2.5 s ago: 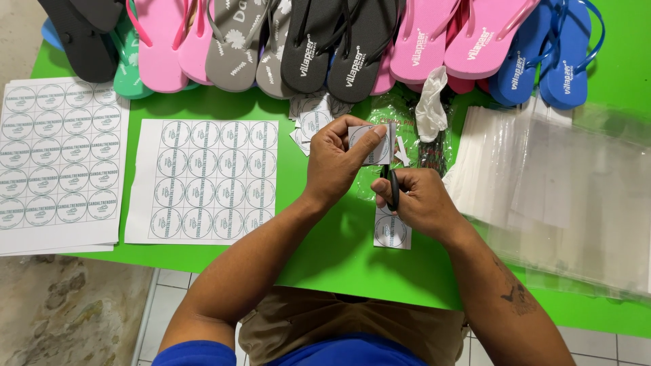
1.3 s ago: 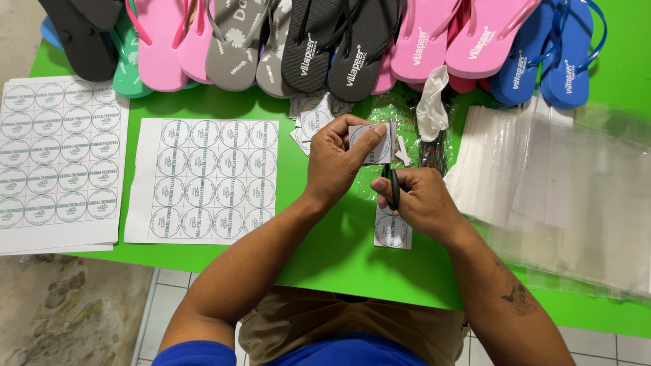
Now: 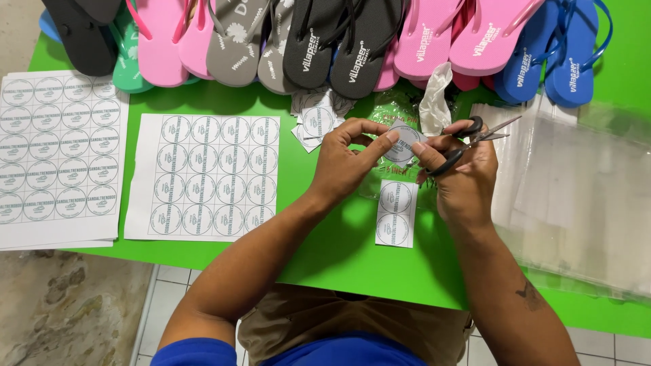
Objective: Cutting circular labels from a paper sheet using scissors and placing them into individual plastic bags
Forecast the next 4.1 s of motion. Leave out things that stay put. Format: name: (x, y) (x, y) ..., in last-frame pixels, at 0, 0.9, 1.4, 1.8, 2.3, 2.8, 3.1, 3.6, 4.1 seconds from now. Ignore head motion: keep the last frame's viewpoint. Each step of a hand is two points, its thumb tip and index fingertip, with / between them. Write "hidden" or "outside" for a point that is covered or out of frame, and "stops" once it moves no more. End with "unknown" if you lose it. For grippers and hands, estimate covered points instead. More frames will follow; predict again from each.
black-handled scissors: (468, 141) (471, 146) (467, 148) (472, 147) (475, 146) (491, 148) (476, 140) (487, 140) (407, 168)
single printed paper label: (402, 144) (319, 111) (320, 110) (312, 103) stops
two-label paper strip: (396, 213) (396, 213) (396, 213) (396, 213) (390, 194) (394, 128) (396, 127) (388, 123) (364, 96)
left hand: (394, 136)/(389, 131) (339, 137)/(310, 110) (338, 148)/(314, 110) (382, 160)/(362, 140) (398, 194)/(387, 176) (387, 133)/(385, 130) (389, 132)/(387, 129) (380, 121)/(374, 124) (362, 100)/(356, 109)
right hand: (418, 140)/(447, 132) (419, 137)/(449, 130) (415, 140)/(444, 132) (420, 137)/(450, 130) (424, 135)/(451, 130) (446, 126)/(470, 120) (432, 135)/(460, 123) (444, 127)/(451, 120) (395, 160)/(384, 186)

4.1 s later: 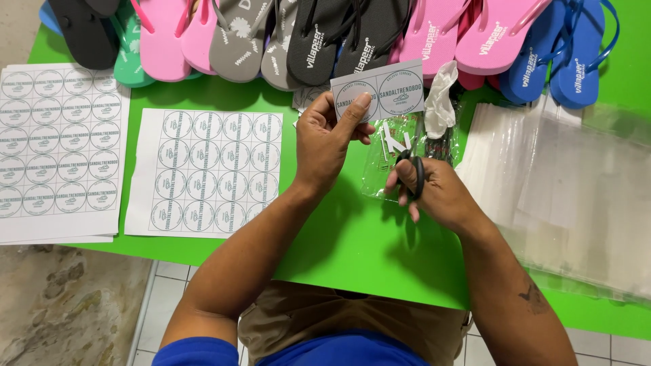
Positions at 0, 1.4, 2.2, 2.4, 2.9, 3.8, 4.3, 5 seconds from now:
black-handled scissors: (412, 167) (398, 175) (398, 175) (398, 174) (398, 173) (396, 173) (396, 172) (395, 167)
two-label paper strip: (378, 93) (397, 116) (398, 116) (397, 115) (396, 114) (394, 113) (395, 113) (390, 108)
left hand: (368, 97)/(362, 107) (385, 115)/(378, 125) (386, 114)/(378, 124) (386, 115)/(379, 124) (386, 114)/(377, 122) (386, 113)/(377, 121) (386, 111)/(377, 120) (381, 107)/(374, 116)
right hand: (400, 159)/(388, 185) (386, 172)/(386, 202) (386, 171)/(387, 202) (385, 171)/(387, 202) (384, 172)/(387, 204) (382, 174)/(386, 207) stops

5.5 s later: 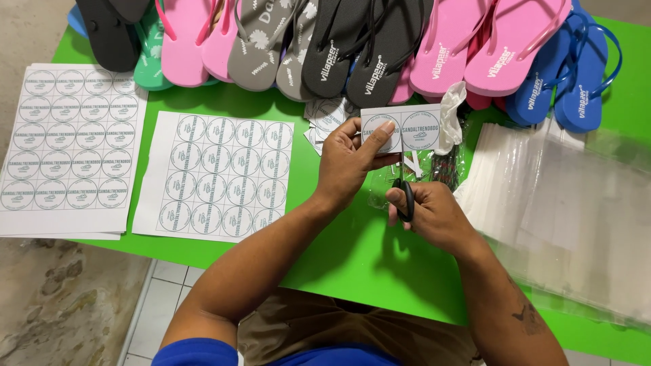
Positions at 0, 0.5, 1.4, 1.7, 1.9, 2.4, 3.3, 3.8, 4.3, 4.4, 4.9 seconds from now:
left hand: (390, 124)/(384, 130) (392, 121)/(385, 128) (397, 126)/(389, 134) stops

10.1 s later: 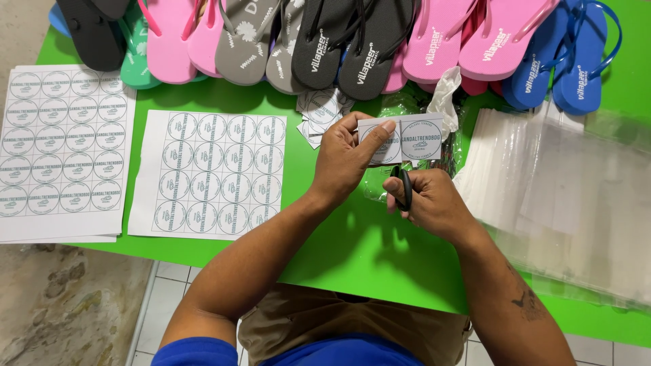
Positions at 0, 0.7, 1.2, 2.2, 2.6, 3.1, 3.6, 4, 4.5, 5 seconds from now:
black-handled scissors: (402, 176) (402, 176) (403, 176) (405, 177) (404, 177) (404, 176) (400, 177) (393, 180) (492, 148) (525, 147)
two-label paper strip: (400, 138) (400, 141) (400, 141) (402, 144) (402, 143) (402, 144) (397, 146) (370, 121) (396, 147) (387, 169)
left hand: (394, 123)/(386, 128) (394, 126)/(386, 129) (396, 127)/(388, 130) (396, 129)/(388, 131) (395, 129)/(387, 132) (396, 128)/(388, 131) (402, 135)/(387, 120) (373, 113)/(353, 102) (403, 140)/(388, 124) (411, 158)/(405, 152)
right hand: (386, 176)/(391, 208) (384, 176)/(390, 207) (385, 176)/(390, 208) (385, 177)/(391, 208) (387, 175)/(393, 208) (384, 177)/(392, 209) (382, 178)/(391, 211) (375, 191)/(384, 216) (436, 136)/(462, 129) (472, 129)/(510, 128)

